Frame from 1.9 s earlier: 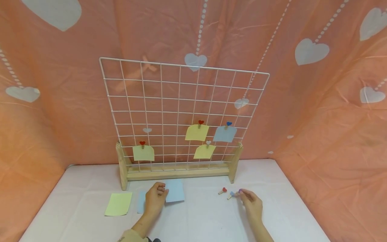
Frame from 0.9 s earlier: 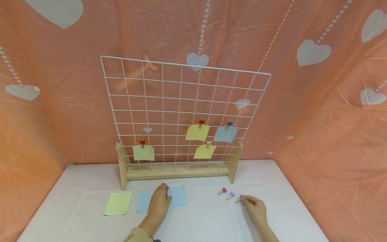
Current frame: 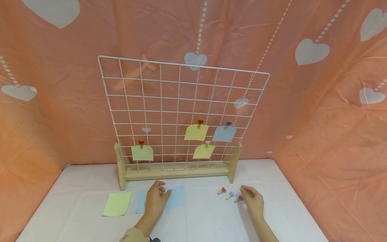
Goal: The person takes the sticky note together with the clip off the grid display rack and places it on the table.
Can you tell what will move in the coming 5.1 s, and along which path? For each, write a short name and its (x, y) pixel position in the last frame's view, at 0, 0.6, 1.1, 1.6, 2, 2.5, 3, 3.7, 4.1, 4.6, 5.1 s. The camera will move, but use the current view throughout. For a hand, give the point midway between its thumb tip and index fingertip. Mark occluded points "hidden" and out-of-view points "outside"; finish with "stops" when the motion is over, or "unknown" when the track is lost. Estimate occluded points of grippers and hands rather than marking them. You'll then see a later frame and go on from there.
yellow sticky note: (196, 132) (196, 132) (196, 132) (196, 132) (196, 132) (196, 132) (196, 132) (196, 134) (196, 135) (195, 141) (192, 150)
red heart clip: (200, 124) (200, 124) (200, 124) (200, 124) (200, 124) (200, 124) (200, 124) (200, 124) (200, 124) (203, 128) (210, 139)
left hand: (165, 188) (172, 175) (173, 161) (177, 152) (179, 144) (182, 138) (185, 134) (186, 136) (186, 137) (185, 145) (182, 153)
right hand: (239, 188) (229, 171) (221, 157) (215, 146) (211, 139) (206, 128) (199, 122) (198, 122) (198, 121) (202, 126) (208, 139)

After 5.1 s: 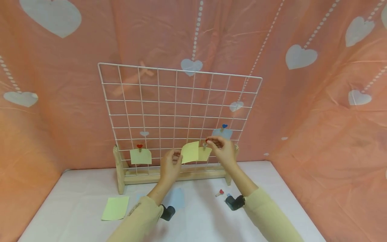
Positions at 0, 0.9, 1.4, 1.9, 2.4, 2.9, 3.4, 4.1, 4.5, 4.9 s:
yellow sticky note: (190, 152) (193, 171) (195, 177) (196, 183) (199, 190) (199, 194) stops
red heart clip: (207, 141) (224, 165) (233, 175) (238, 186) (243, 193) (247, 201) (247, 203) stops
left hand: (179, 155) (183, 173) (185, 179) (186, 186) (190, 192) (190, 196) (190, 197) (189, 194) (191, 180) (190, 168)
right hand: (205, 140) (223, 164) (230, 174) (237, 184) (242, 192) (246, 200) (245, 201) (246, 201) (243, 186) (234, 175)

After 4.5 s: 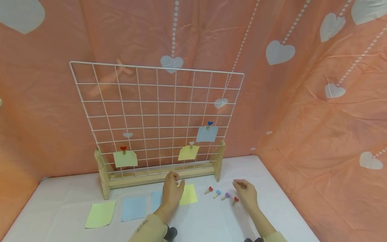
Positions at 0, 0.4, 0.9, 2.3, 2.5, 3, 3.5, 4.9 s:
yellow sticky note: (188, 153) (188, 153) (188, 153) (188, 153) (188, 153) (188, 154) (189, 154) (179, 170)
white heart clip: (191, 145) (191, 145) (191, 145) (191, 145) (191, 145) (191, 145) (192, 147) (208, 162)
left hand: (179, 179) (177, 168) (176, 161) (180, 154) (181, 154) (180, 155) (180, 156) (168, 172)
right hand: (231, 183) (221, 172) (211, 163) (190, 144) (188, 143) (188, 144) (191, 145) (206, 160)

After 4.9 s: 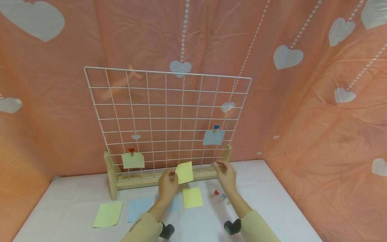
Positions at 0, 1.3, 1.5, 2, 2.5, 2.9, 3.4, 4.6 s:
yellow sticky note: (184, 173) (160, 196) (155, 199) (146, 208) (138, 214) (132, 224) (127, 235) (122, 240)
white heart clip: (213, 165) (225, 186) (227, 189) (232, 192) (236, 195) (238, 196) (239, 197) (236, 199)
left hand: (174, 174) (149, 197) (144, 201) (134, 209) (125, 216) (118, 223) (114, 232) (110, 231)
right hand: (212, 163) (226, 184) (228, 186) (233, 190) (237, 193) (241, 195) (243, 196) (237, 190)

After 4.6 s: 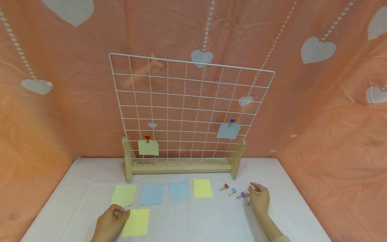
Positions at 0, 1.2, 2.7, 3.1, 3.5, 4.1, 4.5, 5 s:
left hand: (125, 213) (130, 184) (135, 157) (136, 155) stops
right hand: (249, 186) (203, 173) (160, 149) (150, 143) (146, 138) stops

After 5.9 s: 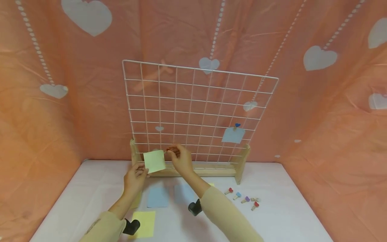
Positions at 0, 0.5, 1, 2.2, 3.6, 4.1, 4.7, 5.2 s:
green sticky note: (155, 161) (160, 169) (164, 175) (171, 193) (177, 219) (175, 224) stops
red heart clip: (167, 151) (185, 161) (197, 168) (223, 184) (231, 201) stops
left hand: (145, 168) (149, 175) (153, 181) (159, 199) (164, 224) (164, 227) (166, 219) (185, 186)
right hand: (165, 150) (183, 160) (196, 166) (221, 183) (230, 199) (231, 201) (232, 199) (236, 182)

